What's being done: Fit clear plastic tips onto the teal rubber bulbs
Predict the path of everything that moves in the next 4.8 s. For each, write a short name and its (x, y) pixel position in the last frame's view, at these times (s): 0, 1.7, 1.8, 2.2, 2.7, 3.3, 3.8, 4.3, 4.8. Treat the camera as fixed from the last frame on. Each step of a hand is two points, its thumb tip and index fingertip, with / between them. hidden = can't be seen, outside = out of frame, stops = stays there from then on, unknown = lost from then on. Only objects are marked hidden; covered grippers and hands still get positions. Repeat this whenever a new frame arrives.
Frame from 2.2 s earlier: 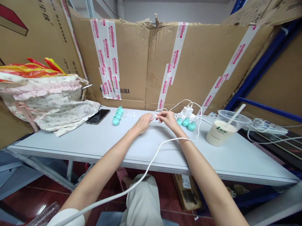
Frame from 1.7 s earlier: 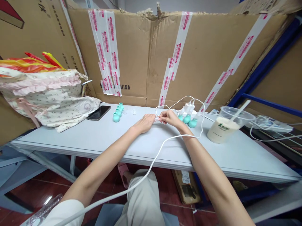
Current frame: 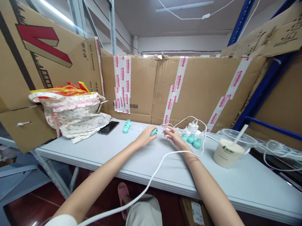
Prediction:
teal rubber bulb: (154, 132) (160, 131) (160, 131) (165, 135) (189, 142) stops
clear plastic tip: (163, 129) (162, 124) (162, 124) (167, 127) hidden hidden hidden hidden (191, 135)
right hand: (166, 130)/(163, 128) (158, 133)/(157, 129) (159, 133)/(158, 130) (163, 134)/(164, 131) (188, 139)/(191, 139) (191, 140)/(192, 137) (191, 140)/(193, 136) (185, 140)/(187, 138) (142, 129)/(142, 125)

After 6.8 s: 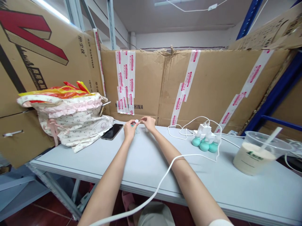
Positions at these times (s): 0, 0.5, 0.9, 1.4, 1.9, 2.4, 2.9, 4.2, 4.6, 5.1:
clear plastic tip: (136, 122) (161, 138) (171, 136) (171, 136) (174, 140) (173, 135) (172, 134) (139, 119) (132, 117) (138, 117)
left hand: (138, 122)/(137, 122) (164, 138)/(161, 137) (174, 137)/(172, 137) (172, 137)/(171, 136) (175, 140)/(175, 138) (175, 137)/(176, 133) (176, 139)/(176, 129) (139, 119)/(138, 117) (132, 117)/(131, 114) (138, 117)/(137, 116)
right hand: (142, 120)/(141, 120) (170, 135)/(169, 133) (174, 135)/(173, 134) (176, 138)/(171, 133) (177, 140)/(175, 140) (178, 136)/(175, 135) (177, 135)/(172, 135) (148, 130)/(147, 129) (145, 129)/(145, 129) (150, 124)/(150, 124)

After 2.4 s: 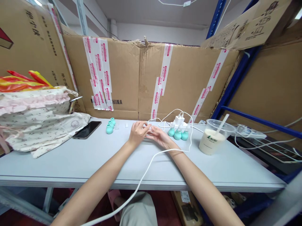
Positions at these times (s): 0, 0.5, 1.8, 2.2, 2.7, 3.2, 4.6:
clear plastic tip: (148, 127) (147, 127) (115, 114) (106, 113) (114, 112) (145, 129) (146, 126)
left hand: (149, 129)/(151, 125) (151, 131)/(151, 122) (114, 114)/(113, 113) (106, 112)/(105, 109) (114, 112)/(113, 111) (146, 131)/(147, 128) (145, 126)/(148, 125)
right hand: (152, 128)/(150, 128) (151, 127)/(148, 128) (126, 125)/(126, 124) (124, 124)/(124, 125) (127, 118)/(127, 119) (147, 128)/(146, 127) (146, 128)/(146, 126)

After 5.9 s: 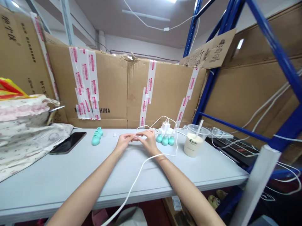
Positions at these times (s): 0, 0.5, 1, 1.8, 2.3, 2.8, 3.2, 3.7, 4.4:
clear plastic tip: (135, 136) (136, 136) (134, 133) (131, 134) (136, 137) (138, 138) (136, 136) (137, 135) (138, 142)
small white plastic cap: hidden hidden hidden (142, 144) (143, 137) (143, 136) (141, 136) (141, 135) (141, 142)
left hand: (136, 135)/(136, 136) (137, 135)/(137, 134) (134, 131)/(134, 131) (134, 135)/(134, 132) (137, 139)/(137, 136) (139, 140)/(140, 134) (137, 138)/(137, 135) (137, 136)/(138, 138) (137, 143)/(137, 145)
right hand: (137, 137)/(136, 136) (137, 135)/(137, 134) (137, 136)/(136, 131) (141, 145)/(139, 144) (140, 138)/(141, 136) (139, 134)/(141, 135) (139, 134)/(140, 135) (139, 135)/(140, 135) (140, 142)/(141, 144)

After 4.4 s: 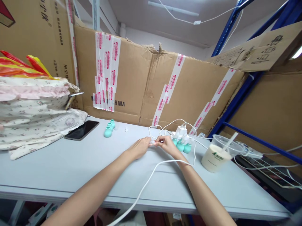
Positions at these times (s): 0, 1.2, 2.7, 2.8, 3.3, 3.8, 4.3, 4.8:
teal rubber bulb: (108, 132) (109, 132) (140, 139) (142, 138) (145, 137) (146, 140) (147, 139) (151, 136)
clear plastic tip: (152, 143) (155, 140) (152, 140) (151, 139) (153, 136) (152, 141) (155, 137) (153, 127)
small white plastic cap: (155, 143) (157, 140) (155, 139) (155, 139) (157, 136) (155, 141) (159, 136) (155, 124)
left hand: (152, 144)/(151, 146) (109, 123)/(98, 119) (142, 144)/(144, 139) (143, 143)/(145, 138) (151, 140)/(148, 140) (151, 143)/(149, 143) (154, 141)/(152, 137) (147, 130)/(148, 126)
right hand: (154, 143)/(156, 145) (154, 139)/(152, 137) (151, 142)/(151, 138) (152, 141)/(152, 137) (155, 138)/(154, 135) (153, 142)/(151, 144) (156, 138)/(154, 132) (150, 138)/(150, 134)

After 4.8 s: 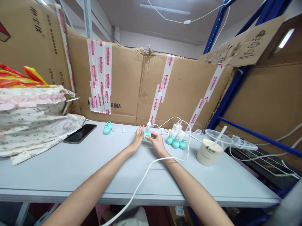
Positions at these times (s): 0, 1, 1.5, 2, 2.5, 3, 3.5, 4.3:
teal rubber bulb: (147, 135) (146, 136) (148, 145) (168, 144) stops
clear plastic tip: (149, 126) (139, 133) (150, 135) (171, 136) stops
small white plastic cap: (149, 123) (137, 131) (151, 132) (159, 132) (165, 133) (172, 133) stops
small white plastic cap: (124, 131) (124, 131) (124, 131) (124, 131) (124, 131) (124, 131) (122, 124) (120, 129)
clear plastic tip: (114, 129) (114, 129) (114, 129) hidden hidden hidden hidden (112, 121)
left hand: (142, 129)/(144, 126) (145, 137)/(143, 137) (149, 145)/(149, 139) (118, 123)/(119, 122) (104, 125)/(103, 124) (104, 124)/(105, 122) (113, 122)/(112, 120) (115, 122)/(113, 122)
right hand: (145, 136)/(145, 133) (148, 136)/(145, 131) (150, 136)/(149, 135) (173, 132)/(173, 133) (171, 131)/(169, 127) (128, 134)/(127, 128) (124, 123)/(123, 124) (121, 130)/(120, 131)

